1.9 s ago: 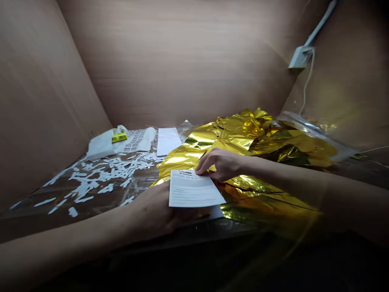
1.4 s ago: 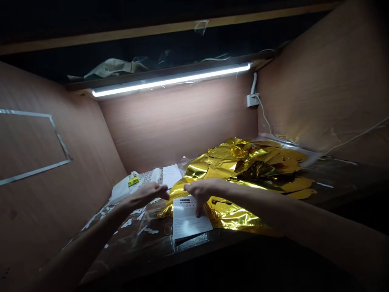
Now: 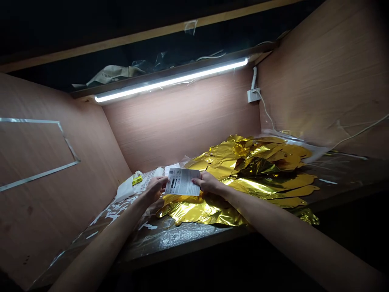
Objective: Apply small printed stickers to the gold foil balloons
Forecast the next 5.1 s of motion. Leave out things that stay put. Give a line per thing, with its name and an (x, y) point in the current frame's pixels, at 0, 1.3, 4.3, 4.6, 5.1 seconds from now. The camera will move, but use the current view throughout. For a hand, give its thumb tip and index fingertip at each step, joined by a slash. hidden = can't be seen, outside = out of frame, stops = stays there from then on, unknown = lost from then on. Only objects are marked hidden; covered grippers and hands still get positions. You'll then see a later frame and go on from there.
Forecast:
white printed folded card: (183, 182) (183, 184) (203, 157) (201, 158) (198, 162)
clear plastic sleeve: hidden hidden (160, 154) (146, 164) (159, 164)
left hand: (171, 175)/(172, 175) (170, 181)/(172, 182) (162, 154)/(162, 155) (144, 163)/(144, 163) (157, 165)/(159, 165)
right hand: (190, 181)/(191, 181) (188, 184)/(196, 186) (209, 159)/(209, 163) (207, 160)/(207, 165) (204, 162)/(208, 171)

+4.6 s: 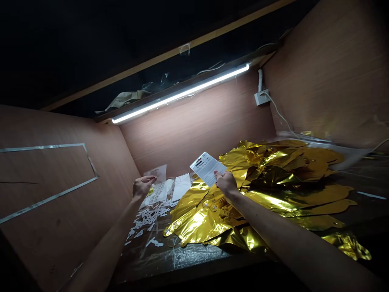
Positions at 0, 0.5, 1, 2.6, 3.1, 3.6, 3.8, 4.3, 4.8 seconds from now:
white printed folded card: (208, 169) (205, 173) (208, 168) (199, 183) (194, 180) (192, 175) (191, 174) (193, 174) (182, 181)
clear plastic sleeve: (156, 176) (167, 176) (167, 180) (175, 175) (169, 171) (164, 170) (162, 170) (162, 170) (152, 176)
left hand: (154, 175)/(154, 175) (165, 177)/(168, 177) (158, 177)/(161, 175) (174, 183)/(177, 183) (173, 185)/(175, 181) (171, 182)/(172, 178) (170, 180)/(172, 179) (170, 179)/(173, 179) (164, 177)/(167, 176)
right hand: (214, 171)/(215, 176) (211, 172)/(216, 182) (211, 173)/(218, 178) (203, 179)/(208, 185) (204, 177)/(206, 178) (200, 170)/(202, 171) (198, 170)/(200, 170) (197, 172)/(199, 172) (187, 181)/(195, 189)

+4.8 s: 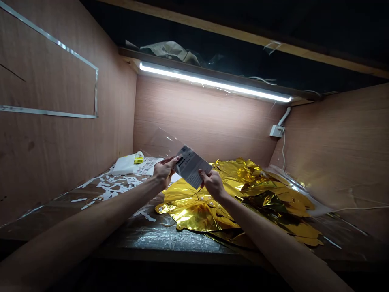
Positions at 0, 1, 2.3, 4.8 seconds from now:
white printed folded card: (192, 166) (182, 160) (212, 174) (232, 169)
clear plastic sleeve: (163, 147) (182, 160) (212, 174) (232, 169)
left hand: (175, 155)/(177, 155) (191, 166)/(190, 167) (213, 175)/(211, 170) (233, 167)/(233, 168)
right hand: (199, 169)/(201, 180) (194, 170)/(195, 178) (235, 150)/(232, 158) (255, 175)/(256, 172)

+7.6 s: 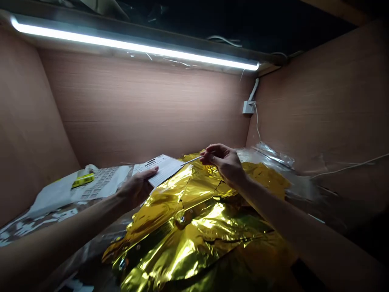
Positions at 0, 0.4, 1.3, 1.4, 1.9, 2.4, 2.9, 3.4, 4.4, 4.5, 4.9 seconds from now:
white printed folded card: (160, 170) (147, 184) (152, 190) (152, 193) (162, 195) (157, 187) (159, 189) (154, 189) (154, 185) stops
clear plastic sleeve: (162, 170) (148, 185) (154, 193) (155, 195) (164, 197) (158, 189) (160, 191) (155, 191) (155, 186) stops
thin white straw: (192, 161) (177, 180) (180, 180) hidden hidden hidden hidden hidden hidden hidden hidden
left hand: (158, 169)/(162, 166) (146, 184)/(148, 182) (154, 194)/(155, 193) (155, 196)/(157, 193) (157, 198)/(159, 196) (161, 200)/(161, 194) (164, 202)/(167, 198) (161, 196)/(164, 196) (154, 190)/(158, 190) stops
right hand: (206, 152)/(208, 150) (190, 172)/(192, 169) (187, 183)/(188, 176) (184, 186)/(184, 177) (183, 197)/(183, 185) (172, 210)/(170, 208) (162, 227)/(163, 227) (170, 216)/(171, 220) (207, 166)/(202, 171) (207, 164)/(203, 169) (179, 198)/(183, 190)

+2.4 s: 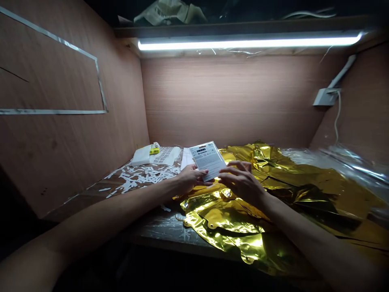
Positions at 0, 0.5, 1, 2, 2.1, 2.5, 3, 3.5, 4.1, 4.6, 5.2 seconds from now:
white printed folded card: (208, 161) (210, 162) (206, 162) (205, 160) (206, 161) (206, 160) (205, 161) (209, 165) (211, 172) (212, 178) (212, 180)
clear plastic sleeve: (209, 162) (211, 164) (207, 164) (205, 161) (206, 162) (206, 161) (205, 162) (209, 165) (211, 172) (212, 178) (212, 180)
left hand: (211, 171)/(210, 168) (213, 174)/(216, 171) (210, 169)/(212, 170) (205, 163)/(207, 164) (206, 165)/(208, 165) (206, 164)/(207, 165) (202, 161)/(204, 163) (205, 164)/(206, 166) (207, 163)/(199, 178) (211, 186)/(210, 190) (201, 188)/(206, 190)
right hand: (220, 180)/(218, 179) (211, 190)/(212, 191) (218, 185)/(217, 188) (260, 150)/(252, 155) (260, 148)/(254, 154) (227, 173)/(229, 169) (255, 155)/(258, 158) (236, 171)/(236, 150) (226, 177)/(224, 177) (225, 183)/(223, 185) (226, 185)/(224, 184)

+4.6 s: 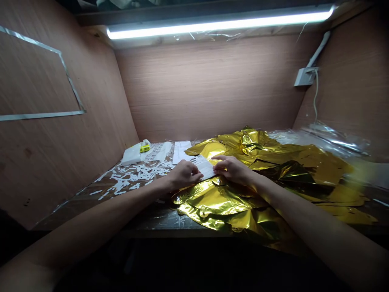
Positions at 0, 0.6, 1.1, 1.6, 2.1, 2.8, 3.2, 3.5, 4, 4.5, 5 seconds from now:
white printed folded card: (202, 168) (202, 169) (204, 167) (201, 162) (136, 153) (115, 172) stops
clear plastic sleeve: (202, 168) (202, 169) (204, 167) (201, 162) (136, 153) (115, 172) stops
flat gold foil balloon: (216, 200) (216, 200) (216, 200) (216, 200) (216, 200) (216, 200) (216, 200) (228, 187) (230, 185) (232, 188) (226, 178)
left hand: (202, 176)/(202, 179) (193, 179)/(198, 179) (203, 182)/(205, 170) (198, 171)/(203, 164) (130, 156)/(129, 156) (232, 206)/(227, 194) (253, 213)/(241, 202) (250, 207)/(240, 200) (248, 202)/(232, 194) (226, 178)/(226, 180) (229, 146)/(231, 144)
right hand: (216, 171)/(214, 173) (218, 173)/(215, 172) (225, 170)/(218, 173) (223, 171)/(214, 170) (221, 171)/(213, 172) (215, 174)/(215, 174) unknown

